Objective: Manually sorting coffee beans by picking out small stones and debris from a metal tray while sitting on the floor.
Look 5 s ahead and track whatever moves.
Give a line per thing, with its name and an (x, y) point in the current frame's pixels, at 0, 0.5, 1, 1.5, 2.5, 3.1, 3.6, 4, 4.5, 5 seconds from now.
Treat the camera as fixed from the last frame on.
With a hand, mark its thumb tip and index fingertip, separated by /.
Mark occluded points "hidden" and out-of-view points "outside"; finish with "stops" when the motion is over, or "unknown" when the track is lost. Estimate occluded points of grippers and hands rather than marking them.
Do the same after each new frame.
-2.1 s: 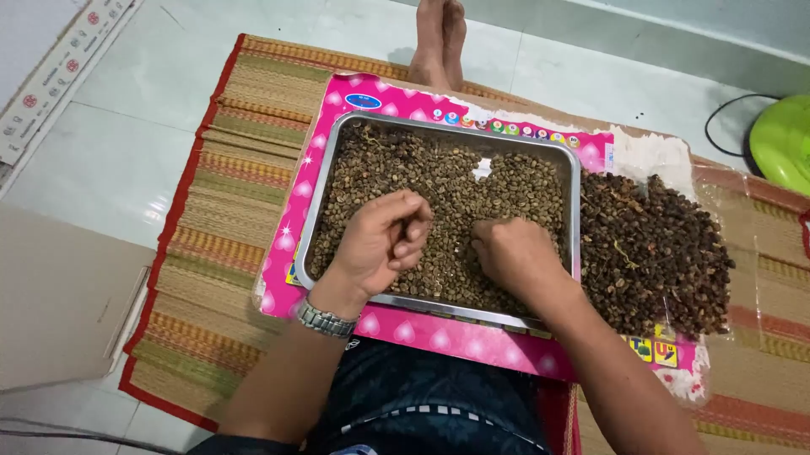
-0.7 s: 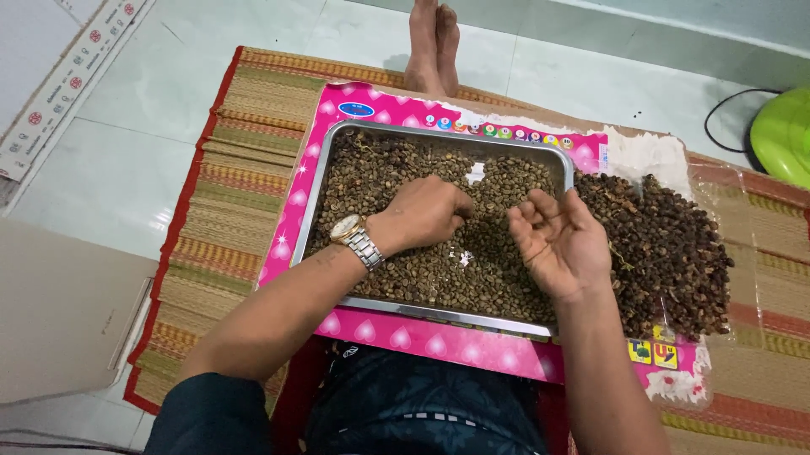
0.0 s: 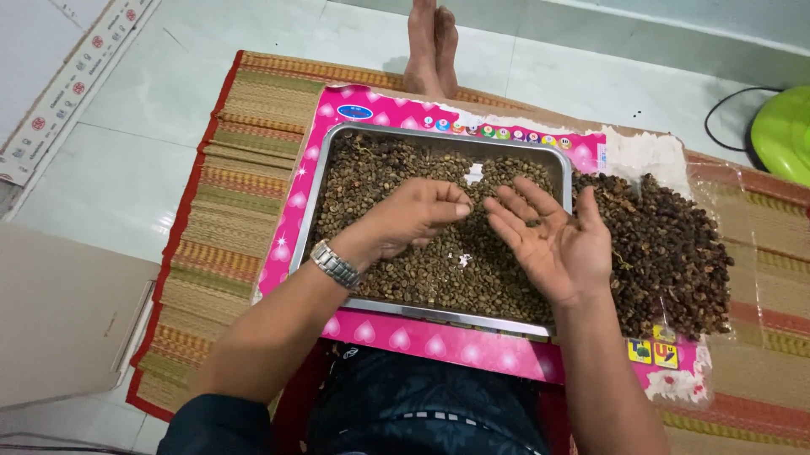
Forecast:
small bunch of dark beans and debris: hidden (458, 234) hidden hidden (443, 229) (444, 213) hidden hidden hidden hidden
left hand: (462, 210)/(460, 211) (464, 192)/(493, 211) (515, 258)/(539, 241) (490, 187)/(493, 203) (397, 176)/(463, 186) (396, 164)/(468, 166) (568, 304)/(581, 225) (415, 215)/(450, 202) (421, 241)/(424, 229) (417, 257)/(421, 245)
right hand: (595, 188)/(524, 178) (607, 187)/(524, 175) (615, 192)/(516, 177) (605, 188)/(535, 180) (445, 264)/(434, 255) (520, 209)/(482, 213) (527, 203)/(496, 196) (723, 206)/(670, 187) (622, 222)/(630, 193) (483, 258)/(481, 246)

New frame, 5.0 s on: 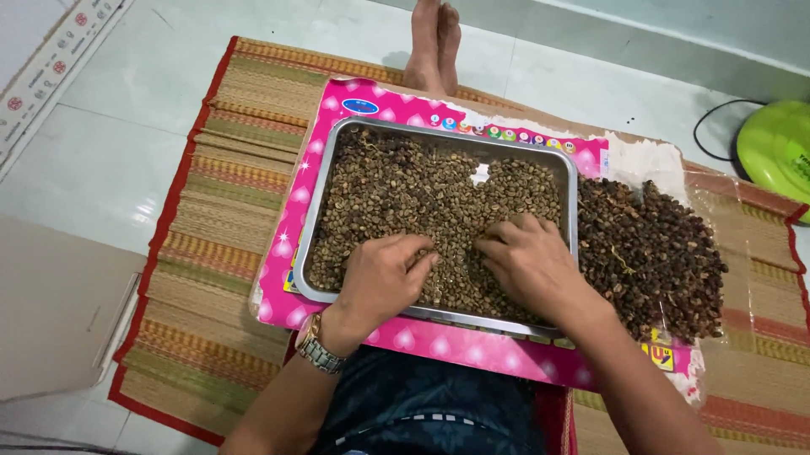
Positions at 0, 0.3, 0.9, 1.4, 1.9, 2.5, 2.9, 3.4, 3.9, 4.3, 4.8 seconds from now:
left hand: (428, 257)/(433, 245) (430, 259)/(435, 247) (432, 262)/(436, 253) (431, 261)/(433, 252) (432, 258)/(434, 251) (453, 218)/(457, 218) (450, 219)/(451, 213) (510, 215)/(513, 216) (435, 221)/(438, 222) (446, 230)/(446, 231) (440, 200)/(443, 202)
right hand: (487, 259)/(484, 248) (505, 273)/(506, 271) (490, 231)/(493, 233) (519, 210)/(523, 206) (547, 200)/(539, 189) (518, 214)/(511, 208) (523, 218)/(515, 204) (548, 191)/(505, 205) (508, 216)/(499, 215) (507, 221)/(499, 210) (573, 212)/(557, 194)

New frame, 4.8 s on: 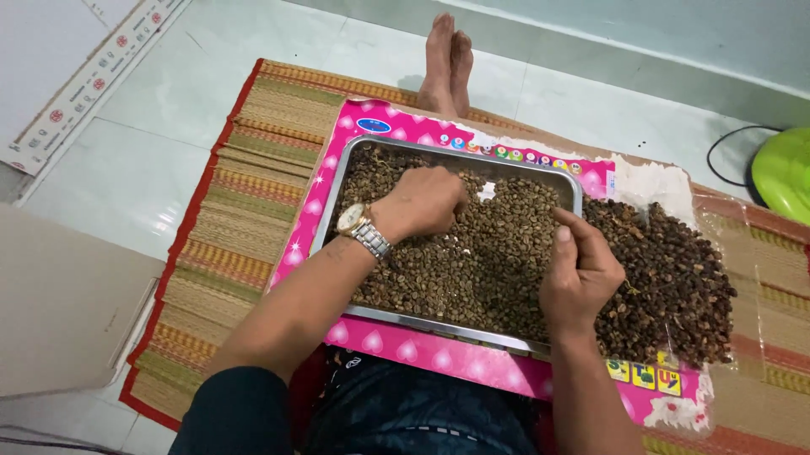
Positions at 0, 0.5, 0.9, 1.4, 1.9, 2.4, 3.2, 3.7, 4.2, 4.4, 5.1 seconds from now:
left hand: (446, 213)/(450, 215) (447, 209)/(453, 210) (441, 220)/(443, 223) (445, 223)/(444, 227) (464, 164)/(461, 170) (505, 201)/(513, 201) (416, 264)/(430, 256) (420, 275)/(426, 266) (417, 272)/(424, 266) (419, 273)/(420, 269) (445, 230)/(468, 234)
right hand: (575, 228)/(560, 209) (558, 226)/(549, 209) (520, 237)/(513, 225) (529, 232)/(522, 218) (559, 224)/(542, 208) (619, 209)/(602, 223) (590, 265)/(592, 252) (517, 276)/(527, 278) (576, 251)/(577, 246) (590, 263)/(587, 260) (513, 272)/(510, 268)

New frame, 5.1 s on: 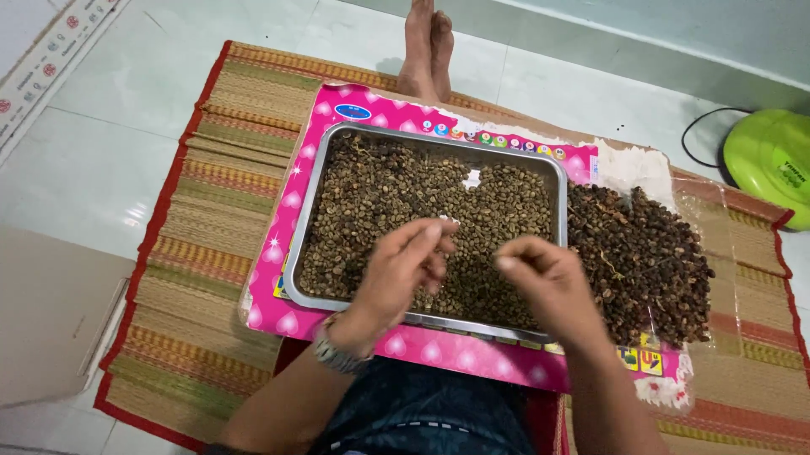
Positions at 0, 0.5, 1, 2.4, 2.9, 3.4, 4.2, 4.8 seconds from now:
left hand: (434, 224)/(457, 227) (441, 279)/(439, 281) (356, 261)/(362, 256) (335, 221)/(348, 237) (358, 262)/(364, 252) (367, 262)/(367, 258) (404, 247)/(409, 247) (408, 242)/(417, 242)
right hand: (503, 264)/(500, 260) (513, 261)/(508, 256) (502, 252)/(515, 258) (415, 263)/(420, 266) (431, 257)/(433, 257) (426, 253)/(424, 249) (422, 273)/(422, 274) (469, 228)/(464, 225)

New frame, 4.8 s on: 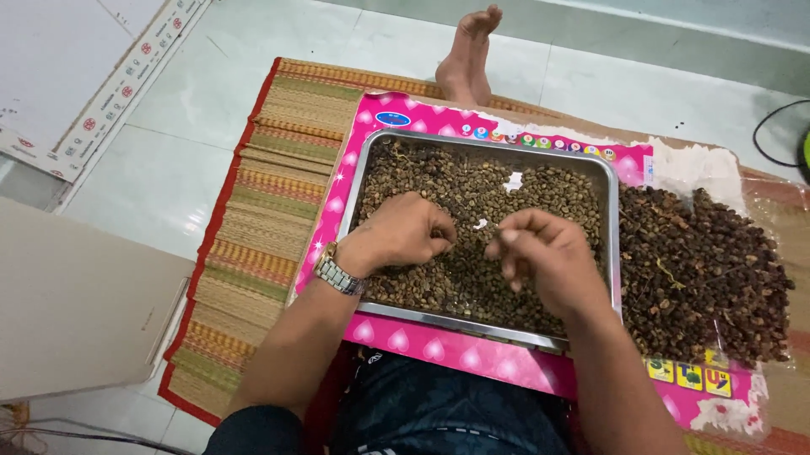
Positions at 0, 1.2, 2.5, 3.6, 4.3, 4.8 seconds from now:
left hand: (444, 247)/(454, 247) (441, 234)/(441, 243) (426, 278)/(431, 276) (432, 265)/(432, 274) (405, 213)/(408, 218) (397, 306)/(421, 290)
right hand: (506, 234)/(501, 231) (488, 252)/(488, 256) (482, 267)/(488, 268) (476, 265)/(480, 259) (533, 209)/(537, 228) (499, 222)/(483, 226)

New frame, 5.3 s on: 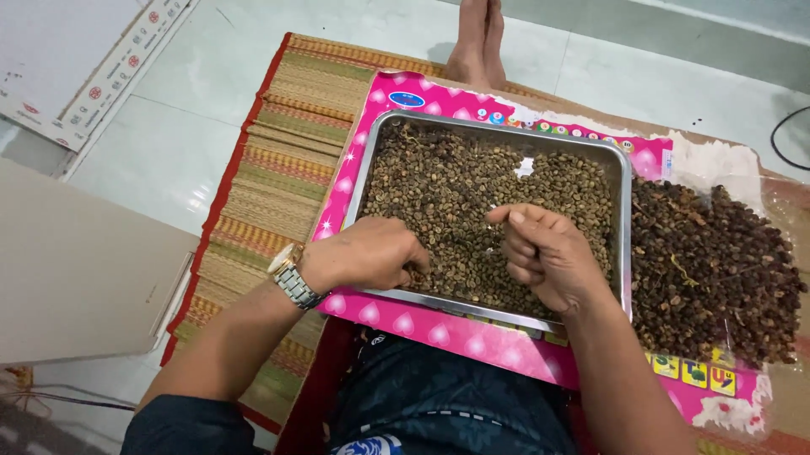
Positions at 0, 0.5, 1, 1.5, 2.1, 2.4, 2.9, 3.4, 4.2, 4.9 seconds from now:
small dark coffee bean: hidden hidden hidden hidden hidden hidden hidden (524, 231) (515, 234) (509, 245)
left hand: (406, 284)/(419, 277) (421, 274)/(430, 273) (414, 274)/(427, 266) (423, 245)/(428, 242) (418, 262)/(413, 264) (400, 275)/(400, 272) (437, 276)/(451, 269) (448, 262)/(446, 259) (431, 268)/(439, 270) (476, 231)/(491, 217)
right hand: (514, 215)/(493, 212) (489, 235)/(477, 228) (461, 275)/(452, 256) (448, 274)/(436, 271) (466, 250)/(461, 243) (467, 252)/(470, 252) (532, 195)/(525, 208) (558, 188)/(511, 185) (523, 202)/(496, 193) (515, 239)/(500, 186)

